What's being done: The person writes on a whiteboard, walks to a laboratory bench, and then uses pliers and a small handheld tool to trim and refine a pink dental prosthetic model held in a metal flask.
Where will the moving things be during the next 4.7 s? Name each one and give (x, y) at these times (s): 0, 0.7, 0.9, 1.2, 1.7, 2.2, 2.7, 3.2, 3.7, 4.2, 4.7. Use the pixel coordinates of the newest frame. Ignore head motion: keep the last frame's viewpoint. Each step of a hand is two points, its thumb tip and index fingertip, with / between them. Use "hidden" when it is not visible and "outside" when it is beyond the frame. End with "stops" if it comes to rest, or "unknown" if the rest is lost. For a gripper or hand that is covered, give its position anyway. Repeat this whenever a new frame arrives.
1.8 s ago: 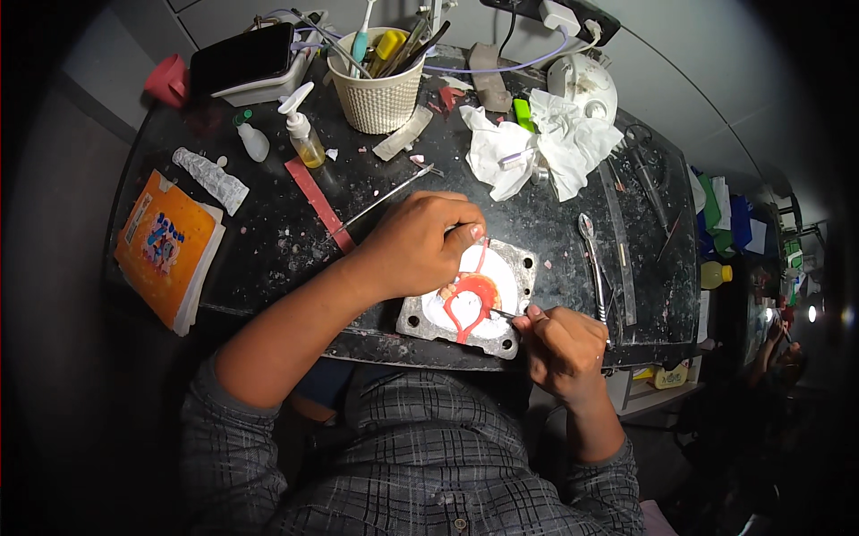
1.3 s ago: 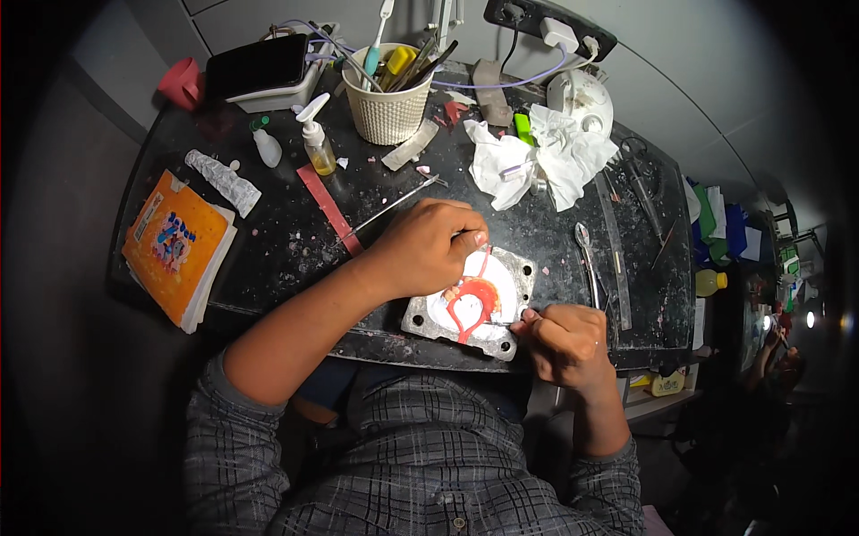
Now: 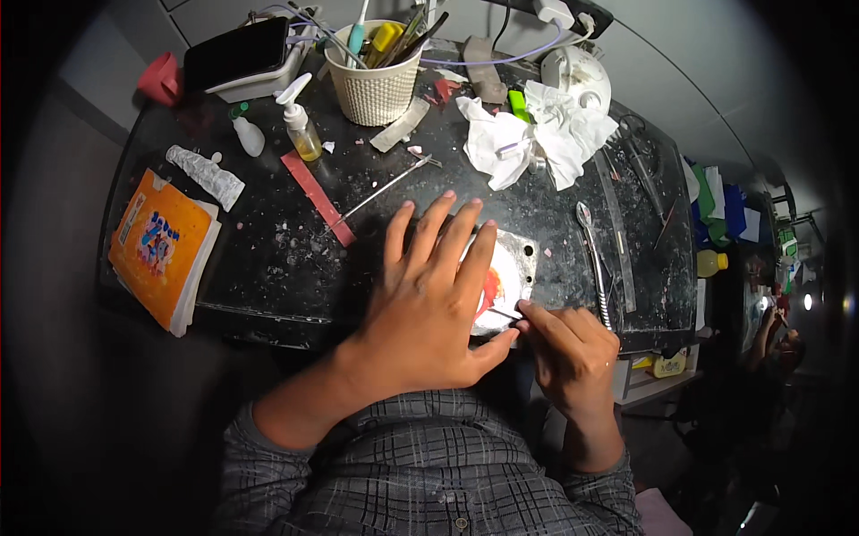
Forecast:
small metal scalpel blade: (509, 315) (512, 313) (514, 314) (510, 309) (513, 309) (514, 300) (511, 304) (515, 300) (519, 305) stops
left hand: (500, 327)/(490, 230) (497, 314)/(482, 221) (498, 312)/(483, 224) (500, 309)/(478, 222) (498, 312)/(475, 223) (505, 304)/(471, 220) (499, 309)/(476, 222) (503, 304)/(476, 219) stops
right hand: (527, 326)/(527, 304) (526, 324)/(532, 310) (525, 327)/(532, 309) (524, 322)/(532, 304) (523, 320)/(530, 309) (523, 314)/(530, 311) (521, 316)/(530, 318) (526, 312)/(534, 316) (535, 313)/(543, 308) (531, 315)/(540, 308) (539, 311)/(551, 318)

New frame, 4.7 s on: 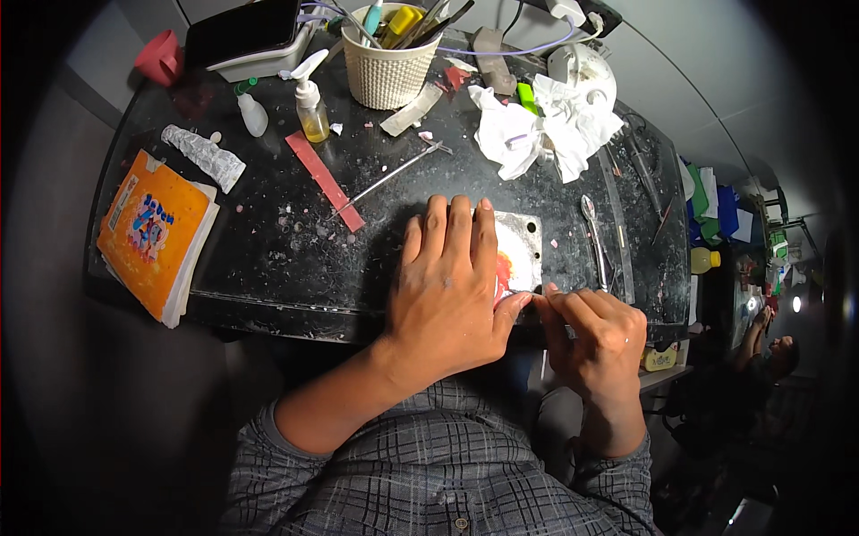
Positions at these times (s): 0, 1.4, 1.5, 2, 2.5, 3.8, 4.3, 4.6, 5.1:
right hand: (547, 300)/(559, 307) (541, 305)/(553, 291) (542, 305)/(552, 291) (547, 302)/(557, 293) (543, 302)/(552, 294) (544, 299)/(554, 293) (542, 298)/(552, 290) (542, 298)/(551, 295) (549, 304)/(560, 297)

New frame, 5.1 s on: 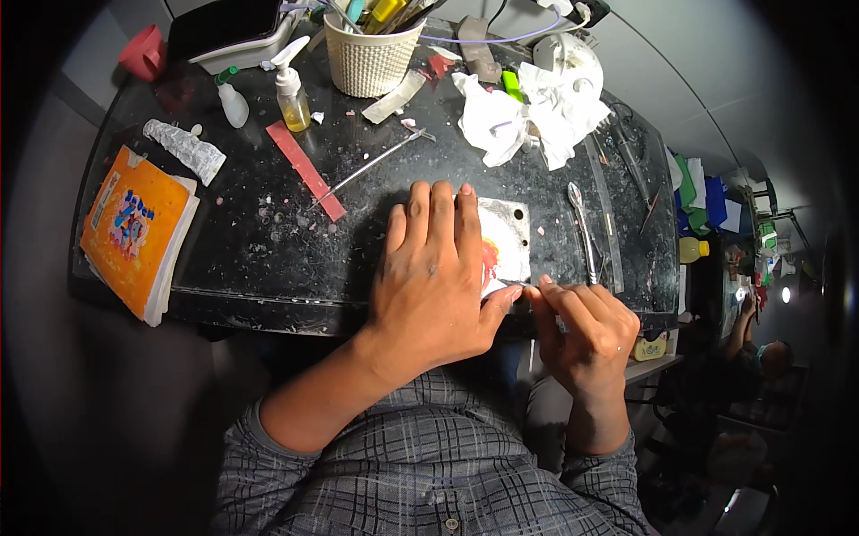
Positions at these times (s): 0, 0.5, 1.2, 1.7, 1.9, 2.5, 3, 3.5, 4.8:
right hand: (537, 292)/(549, 286) (534, 291)/(545, 286) (530, 287)/(542, 281) (525, 281)/(536, 277) (527, 287)/(538, 281) (523, 286)/(534, 278) (522, 280)/(532, 281) (529, 287)/(540, 284) (527, 284)/(540, 275)

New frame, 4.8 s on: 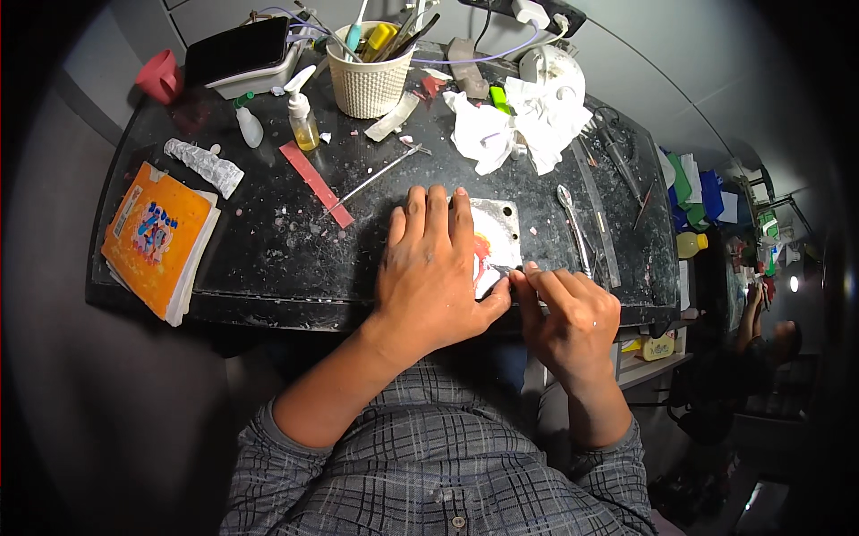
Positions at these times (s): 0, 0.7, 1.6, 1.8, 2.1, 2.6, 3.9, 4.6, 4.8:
metal flask with pink denture model: (476, 249) (476, 250) (456, 253) (454, 250) (451, 251) stops
small metal scalpel blade: (505, 269) (504, 270) (542, 254) (516, 253) (462, 249) (461, 249) (453, 242) stops
left hand: (492, 280)/(459, 194) (493, 279)/(459, 195) (467, 324)/(391, 230) (468, 301)/(403, 209) (447, 272)/(410, 193) (453, 272)/(410, 187) (487, 295)/(417, 192) stops
right hand: (521, 280)/(533, 270) (518, 279)/(532, 273) (553, 262)/(563, 257) (531, 258)/(546, 256) (488, 250)/(505, 251) (482, 250)/(498, 245) (471, 252)/(490, 249) stops

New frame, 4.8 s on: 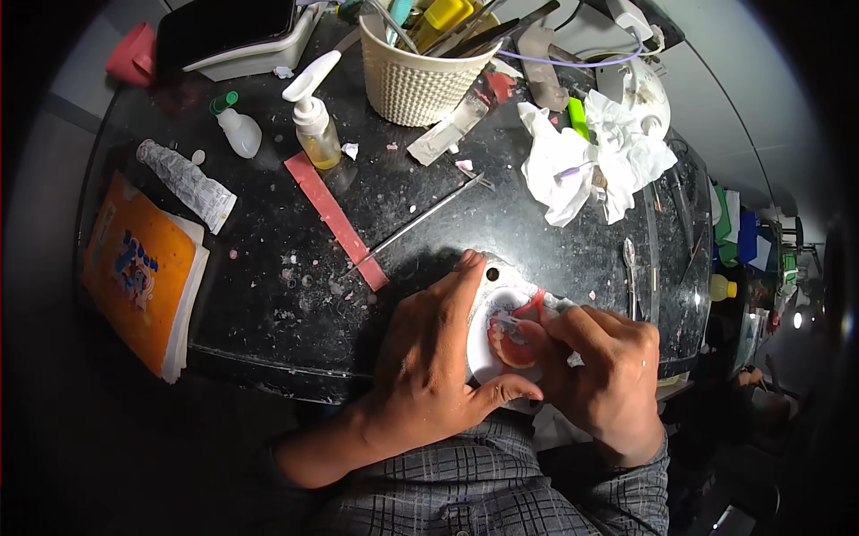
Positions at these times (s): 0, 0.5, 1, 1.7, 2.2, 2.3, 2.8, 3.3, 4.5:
small metal scalpel blade: (510, 319) (517, 314) (605, 292) (599, 322) (597, 349) (594, 353) (558, 346) stops
left hand: (541, 395)/(478, 257) (542, 393)/(479, 258) (538, 401)/(475, 263) (528, 421)/(479, 284) (490, 379)/(478, 287) (492, 377)/(478, 289) (501, 381)/(489, 292) (530, 410)/(498, 281) (527, 423)/(498, 286)
right hand: (528, 337)/(554, 336) (527, 339)/(552, 333) (615, 304)/(625, 317) (601, 324)/(620, 330) (601, 353)/(615, 360) (600, 357)/(614, 364) (577, 358)/(598, 364) (570, 357)/(595, 359) (570, 366)/(593, 378)

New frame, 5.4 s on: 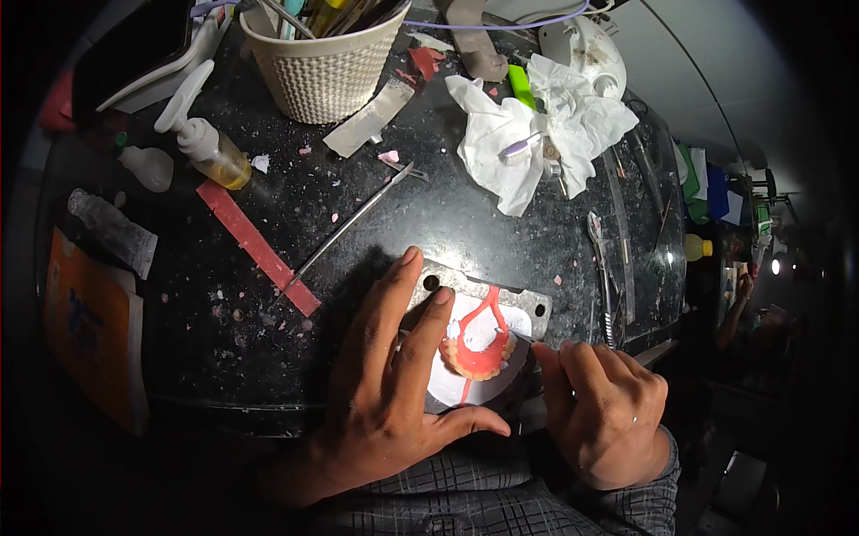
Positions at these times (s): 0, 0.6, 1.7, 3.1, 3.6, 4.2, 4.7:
small metal scalpel blade: (526, 340) (538, 321) (603, 329) (506, 318) (513, 318) (514, 319) (509, 313)
left hand: (503, 427)/(446, 289) (504, 426)/(446, 285) (483, 453)/(429, 317) (498, 405)/(441, 313) (495, 394)/(446, 312) stops
right hand: (541, 357)/(573, 381) (559, 330)/(585, 328) (568, 349)/(613, 327) (542, 350)/(553, 330) (546, 356)/(556, 327) (513, 370)/(553, 331) (540, 329)/(560, 329)

